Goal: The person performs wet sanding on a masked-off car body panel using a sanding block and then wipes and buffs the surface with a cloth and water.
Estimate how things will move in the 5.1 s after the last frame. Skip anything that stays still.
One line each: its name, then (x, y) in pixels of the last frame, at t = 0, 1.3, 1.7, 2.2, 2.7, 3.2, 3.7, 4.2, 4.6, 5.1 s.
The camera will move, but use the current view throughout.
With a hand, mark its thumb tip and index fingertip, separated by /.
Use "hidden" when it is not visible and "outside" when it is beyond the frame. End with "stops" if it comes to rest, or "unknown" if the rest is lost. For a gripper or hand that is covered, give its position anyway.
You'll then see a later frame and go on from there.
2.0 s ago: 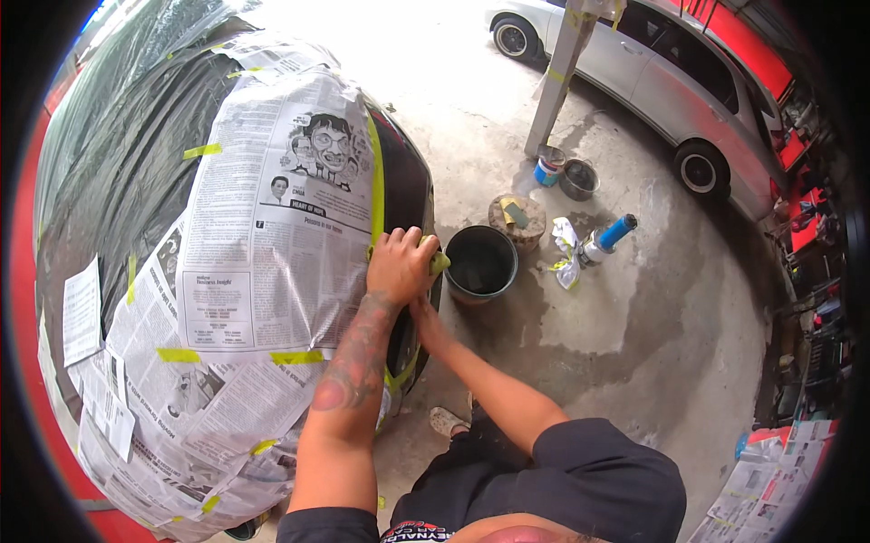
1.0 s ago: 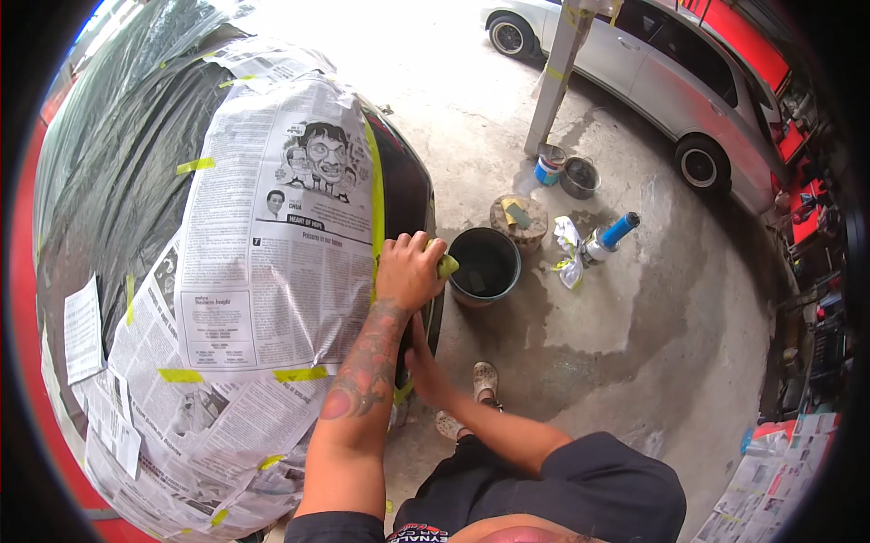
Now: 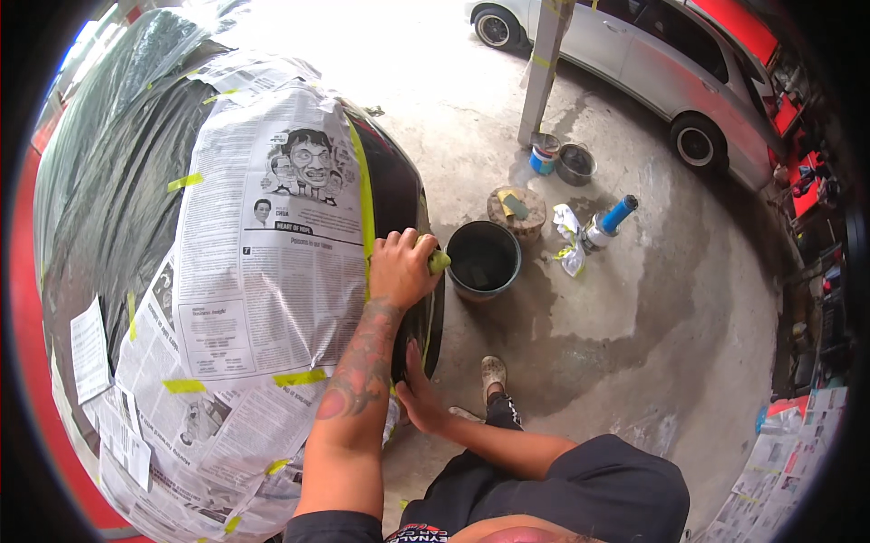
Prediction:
yellow-green cloth: (438, 261) (414, 273) (427, 270) (410, 279) (412, 281) (409, 284) (412, 282) (410, 278) stops
sanding block with dark sandpaper: hidden hidden hidden hidden hidden (427, 255) (423, 270) (419, 288) (421, 291) (415, 342)
left hand: (435, 262)/(432, 243) (424, 275)/(422, 259) (435, 272)/(437, 255) (416, 280)/(420, 264) (417, 281)/(424, 263) (413, 283)/(421, 266) (417, 280)/(425, 263) (415, 275)/(422, 260) (423, 277)/(428, 259) (423, 276)/(425, 258)
right hand: (396, 375)/(409, 339) (403, 298)/(412, 273) (417, 289)/(424, 273) (408, 294)/(415, 281) (417, 278)/(424, 263) (421, 253)/(425, 243) (419, 270)/(425, 254) (410, 306)/(416, 286) (411, 303)/(417, 288) (404, 342)/(415, 334)

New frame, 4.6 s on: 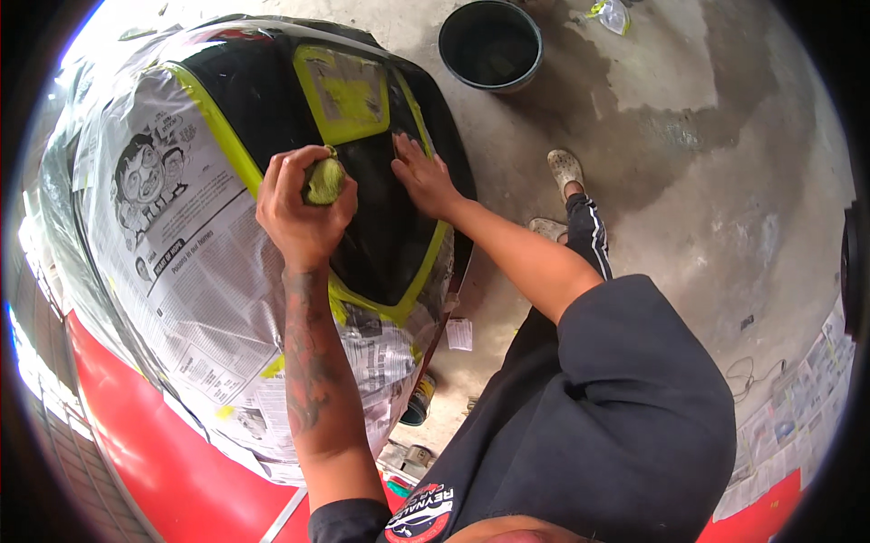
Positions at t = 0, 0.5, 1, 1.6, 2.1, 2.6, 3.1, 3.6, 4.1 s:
yellow-green cloth: (324, 179) (322, 177) (331, 173) (333, 169) (331, 171) (349, 169) (354, 155) stops
sanding block with dark sandpaper: (401, 141) (423, 206) (427, 227) (414, 238) hidden hidden hidden hidden hidden
left hand: (339, 171)/(325, 149) (338, 170)/(321, 149) (338, 171)/(321, 148) (335, 164)/(323, 145) (346, 165)/(324, 146) (355, 165)/(330, 151) (358, 154)/(334, 143) stops
right hand: (392, 167)/(398, 138) (406, 216)/(423, 191) (414, 229)/(421, 204) (394, 246)/(412, 216) (408, 246)/(418, 219) (404, 312)/(406, 258) (414, 296)/(421, 245) (412, 275)/(424, 228) (414, 312)/(415, 256)

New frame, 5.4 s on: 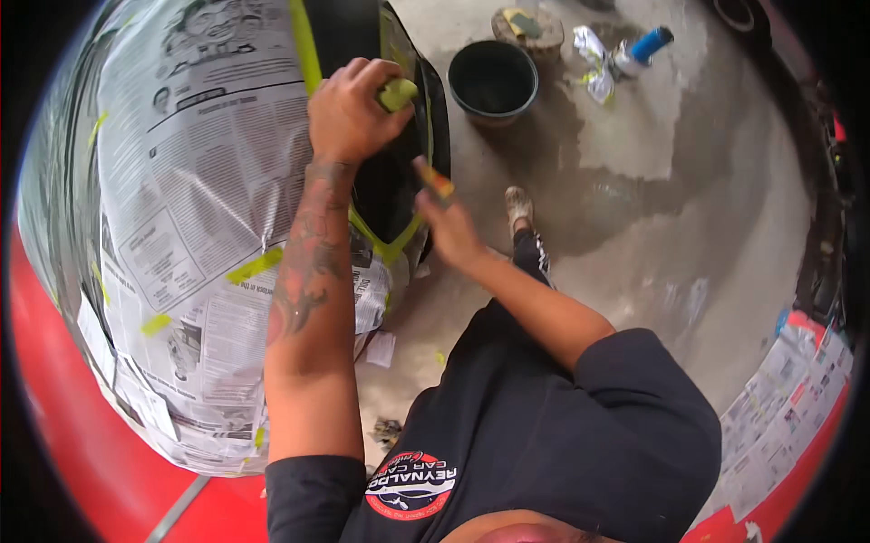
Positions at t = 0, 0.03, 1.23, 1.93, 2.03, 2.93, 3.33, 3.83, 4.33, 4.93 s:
yellow-green cloth: (397, 94) (393, 96) (354, 113) (356, 117) (359, 115) (362, 124) (357, 126) (360, 127) (358, 125) (357, 118)
sanding block with dark sandpaper: (434, 178) (412, 200) (372, 118) (398, 165) (400, 161) (404, 127) (405, 114) (408, 91) (412, 197) (394, 215)
left hand: (403, 101)/(394, 76) (406, 99)/(396, 75) (371, 109)/(369, 92) (370, 107)/(370, 91) (372, 107)/(373, 91) (370, 117)/(375, 97) (364, 125)/(369, 104) (365, 128)/(369, 102) (363, 124)/(366, 99) (369, 111)/(371, 92)
right hand: (418, 203)/(414, 172) (399, 224)/(400, 184) (363, 147)/(366, 114) (390, 188)/(396, 162) (389, 180)/(397, 157) unknown

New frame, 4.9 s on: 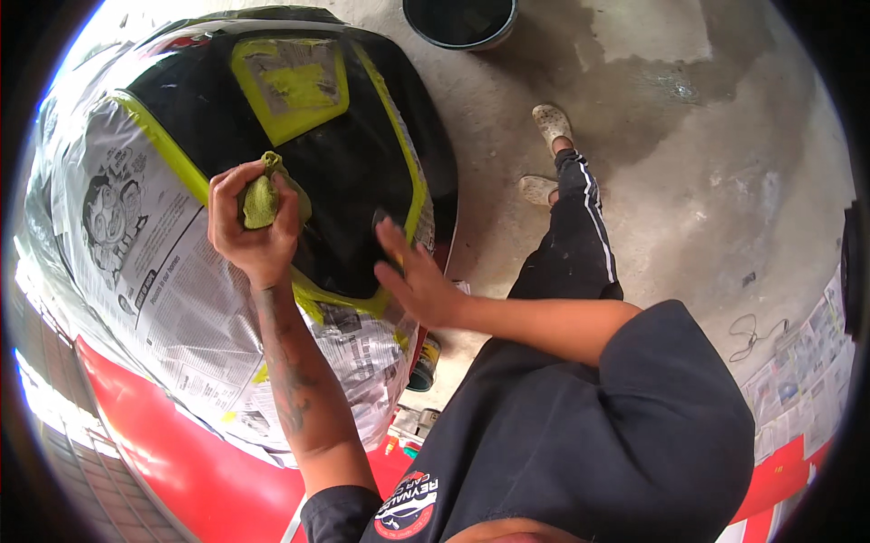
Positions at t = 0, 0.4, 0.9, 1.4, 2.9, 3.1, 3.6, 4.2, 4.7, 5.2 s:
yellow-green cloth: (264, 197) (269, 187) (268, 180) (271, 177) (268, 179) (267, 184) (266, 181) (277, 183) (275, 181) (257, 173)
sanding block with dark sandpaper: (383, 227) (400, 193) (398, 201) (372, 254) (366, 211) (379, 265) (347, 220) (342, 201) (316, 143) (335, 130)
left hand: (276, 174)/(259, 160) (280, 167)/(265, 154) (283, 159)/(266, 145) (284, 155)/(265, 140) (283, 161)/(266, 148) (283, 165)/(264, 150) (282, 160)/(264, 148) (287, 165)/(274, 156) (288, 164)/(275, 156) (270, 148)/(253, 139)
right hand: (376, 267)/(383, 221) (383, 208)/(396, 182) (381, 240)/(379, 224) (356, 297)/(375, 238) (363, 278)/(361, 214) (390, 328)/(372, 274) (356, 285)/(342, 222) (347, 266)/(333, 209) (322, 195)/(309, 143) (322, 187)/(304, 137)

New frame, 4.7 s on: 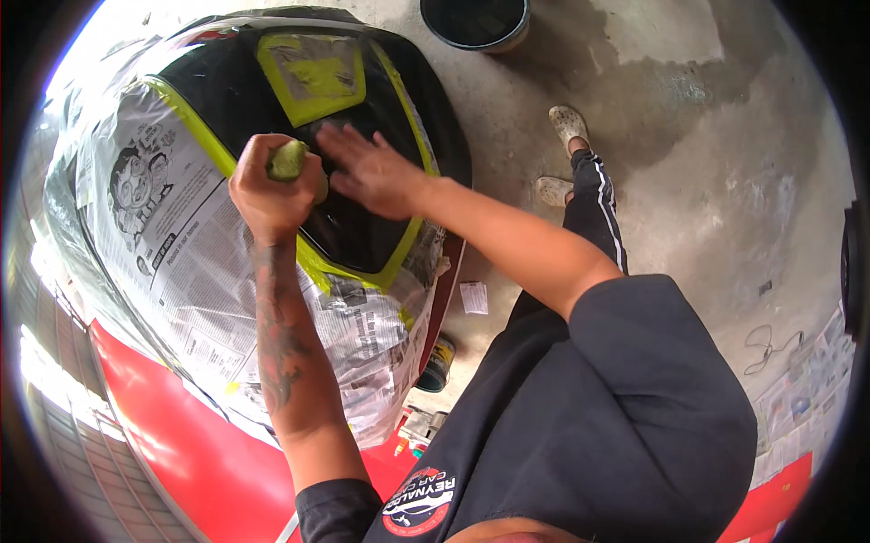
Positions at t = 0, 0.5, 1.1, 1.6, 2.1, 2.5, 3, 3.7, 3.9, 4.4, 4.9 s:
yellow-green cloth: (290, 162) (274, 154) (273, 155) (269, 164) (272, 160) (273, 162) (274, 170) (266, 163) (271, 155) stops
sanding block with dark sandpaper: (330, 132) (349, 122) (368, 112) (366, 125) (377, 87) (375, 77) (373, 66) (418, 180) (416, 183) (409, 207) (385, 248)
left hand: (302, 146)/(290, 139) (286, 132)/(271, 123) (286, 135)/(270, 126) (281, 141)/(266, 132) (285, 133)/(268, 127) (285, 141)/(268, 131) (287, 152)/(268, 140) (279, 141)/(261, 134) (281, 133)/(266, 125) stops
right hand: (335, 180)/(324, 132) (335, 172)/(319, 127) (364, 141)/(362, 106) (359, 154)/(364, 125) (365, 109)/(374, 84) unknown

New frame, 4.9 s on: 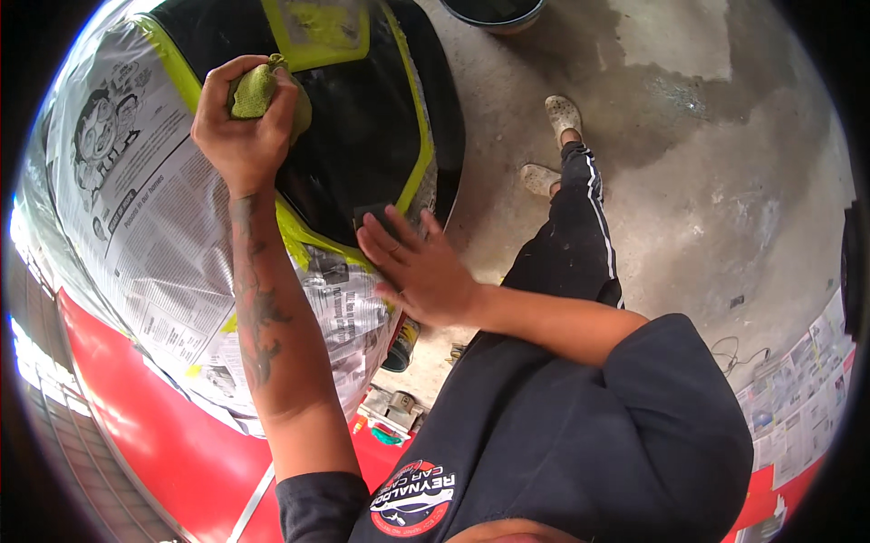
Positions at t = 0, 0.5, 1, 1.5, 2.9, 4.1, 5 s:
sanding block with dark sandpaper: (371, 219) (376, 166) (375, 217) (352, 171) hidden hidden (321, 92)
right hand: (380, 284)/(364, 228) (372, 239)/(371, 179) (375, 284)/(362, 224) (354, 239)/(341, 176) (360, 106)/(349, 63) (351, 120)/(344, 70) (329, 171)/(314, 108)

